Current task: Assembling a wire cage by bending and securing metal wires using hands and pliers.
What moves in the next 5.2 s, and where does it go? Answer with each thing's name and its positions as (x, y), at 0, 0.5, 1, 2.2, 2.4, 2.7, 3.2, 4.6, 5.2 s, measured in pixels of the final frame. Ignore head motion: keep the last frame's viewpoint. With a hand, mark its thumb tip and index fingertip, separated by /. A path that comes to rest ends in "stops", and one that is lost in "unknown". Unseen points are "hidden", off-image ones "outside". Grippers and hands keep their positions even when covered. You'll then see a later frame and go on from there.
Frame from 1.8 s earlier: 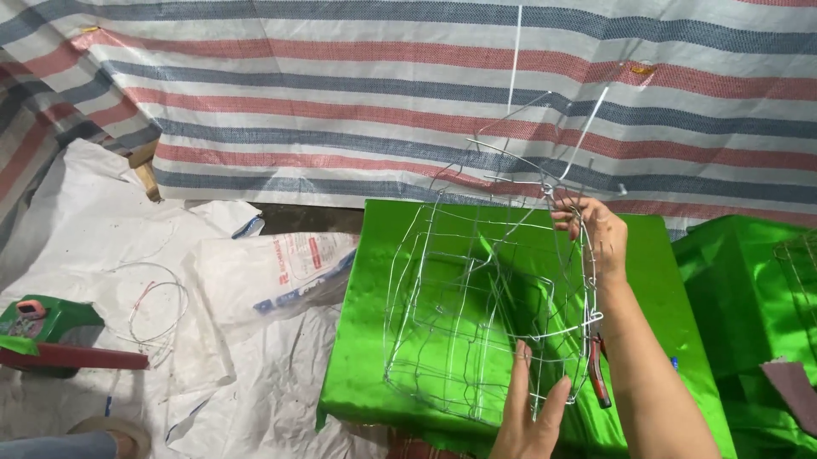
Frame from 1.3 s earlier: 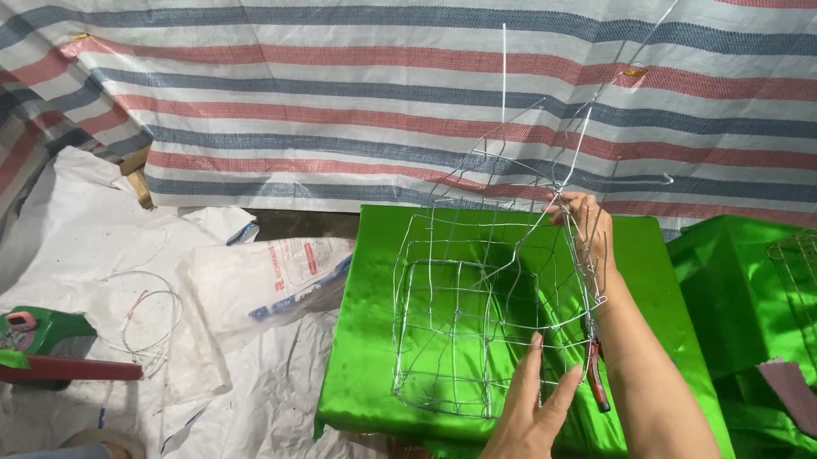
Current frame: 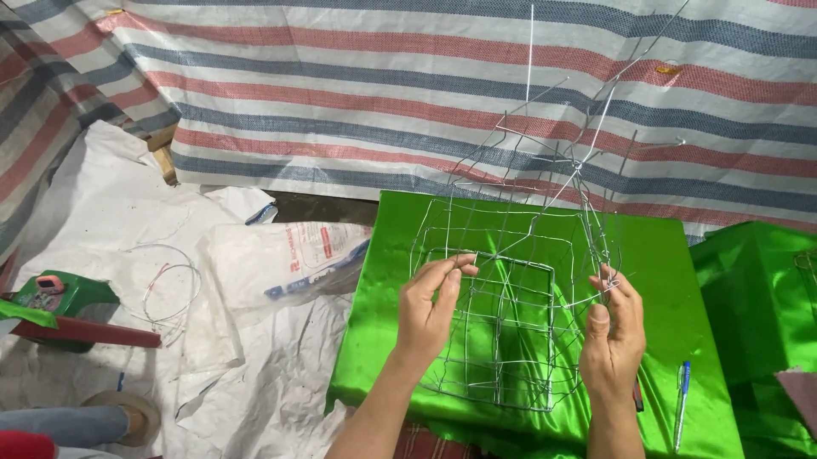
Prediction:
left hand: (460, 275)/(473, 258) (458, 276)/(469, 255) (464, 244)/(476, 216) (517, 233)/(542, 220) (517, 232)/(540, 219) (521, 232)/(540, 219) (506, 226)/(522, 207) (453, 208)/(469, 193) (451, 208)/(462, 189)
right hand: (601, 309)/(598, 279) (602, 309)/(599, 281) (589, 311)/(607, 280) (597, 314)/(623, 281) stops

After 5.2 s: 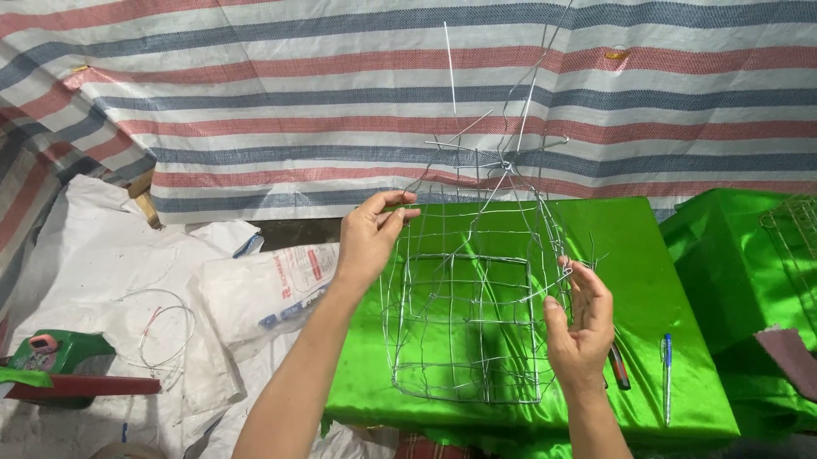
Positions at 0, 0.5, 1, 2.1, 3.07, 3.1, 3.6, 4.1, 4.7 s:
silver wire cage frame: (475, 274) (474, 275) (475, 275) (473, 274) (475, 274) (475, 275) (472, 272) (470, 263) (514, 258)
left hand: (404, 216)/(412, 197) (426, 165)/(432, 150) (359, 155)/(368, 145) (400, 170)/(411, 145) (443, 157)/(458, 130) (442, 158)/(457, 131) (338, 229)/(343, 194) (420, 358)/(373, 301) (387, 289)/(390, 253)
right hand: (553, 300)/(577, 267) (552, 300)/(577, 266) (554, 301)/(578, 268) (553, 301)/(577, 268) (555, 301)/(578, 266) (555, 300)/(576, 266) (575, 322)/(592, 289) (527, 353)/(567, 307) (526, 403)/(588, 354)

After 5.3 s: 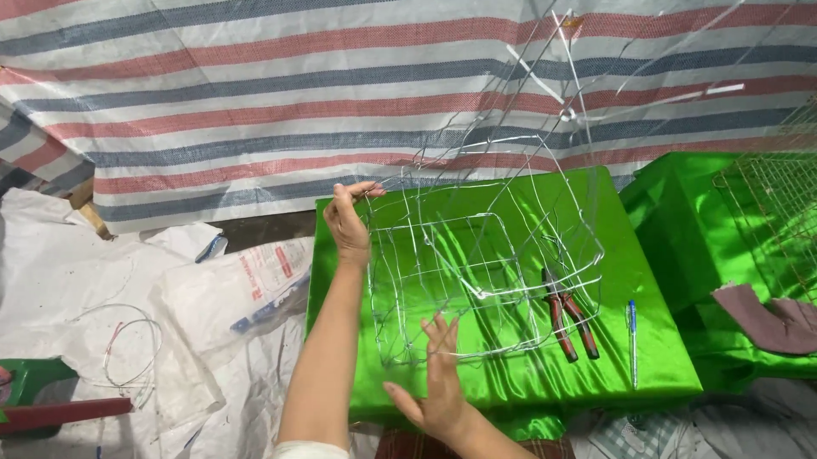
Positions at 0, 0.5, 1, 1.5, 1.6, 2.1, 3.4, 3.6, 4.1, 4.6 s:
silver wire cage frame: (483, 249) (466, 249) (468, 252) (467, 252) (464, 250) (428, 254) (457, 265) stops
left hand: (336, 187)/(375, 186) (365, 204)/(377, 194) (365, 302)/(351, 251) (426, 339)/(378, 290) (421, 336)/(376, 290) (346, 328)/(336, 291) (407, 343)/(358, 297) (417, 335)/(367, 291) (413, 328)/(372, 290) (413, 328)/(373, 290)
right hand: (383, 380)/(435, 340) (387, 371)/(415, 329) (449, 422)/(455, 383) (576, 315)/(563, 282) (568, 321)/(548, 285) (511, 379)/(498, 322) (565, 202)/(569, 168) (564, 168)/(573, 130) (530, 140)/(569, 86) (534, 137)/(551, 86)

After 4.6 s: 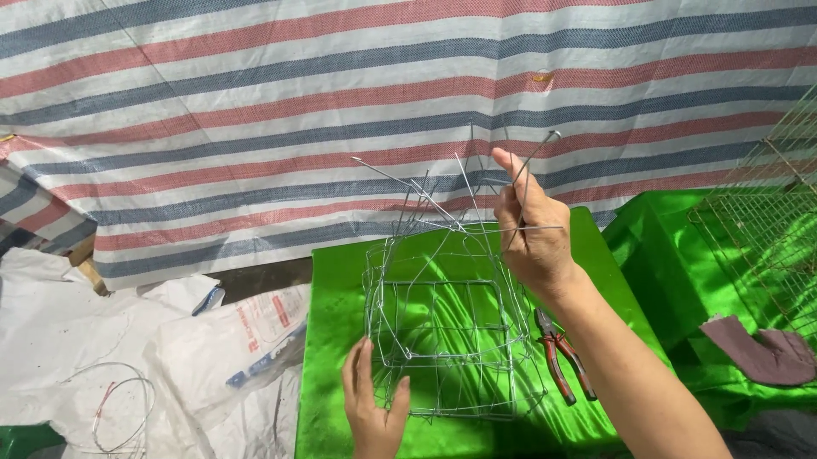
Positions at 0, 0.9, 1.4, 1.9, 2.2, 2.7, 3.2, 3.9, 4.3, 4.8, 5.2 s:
right hand: (504, 196)/(512, 154) (507, 234)/(511, 194) (526, 287)/(524, 272) (508, 283)/(497, 279) (495, 291)/(499, 283) (487, 283)/(500, 289) (504, 294)/(499, 277) (510, 318)/(509, 310) (506, 320)/(506, 308) (501, 315)/(502, 301) (489, 309)/(487, 287)

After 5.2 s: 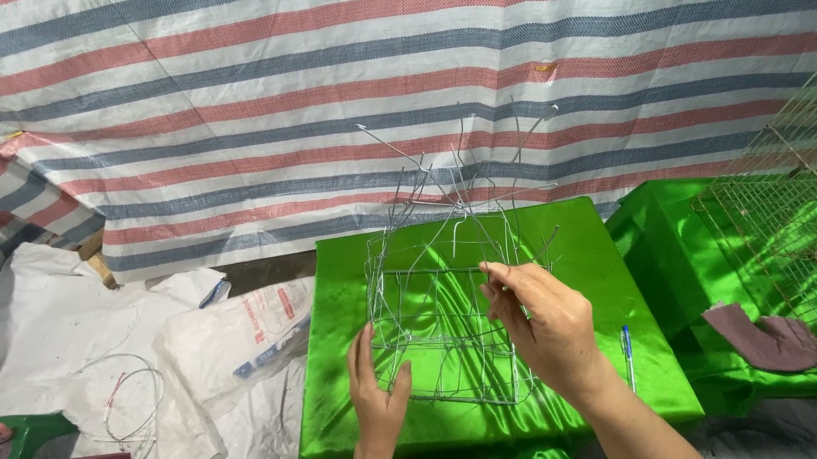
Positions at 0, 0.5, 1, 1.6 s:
right hand: (488, 292)/(486, 270) (493, 296)/(496, 274) (516, 270)/(517, 239) (540, 221)/(513, 230)

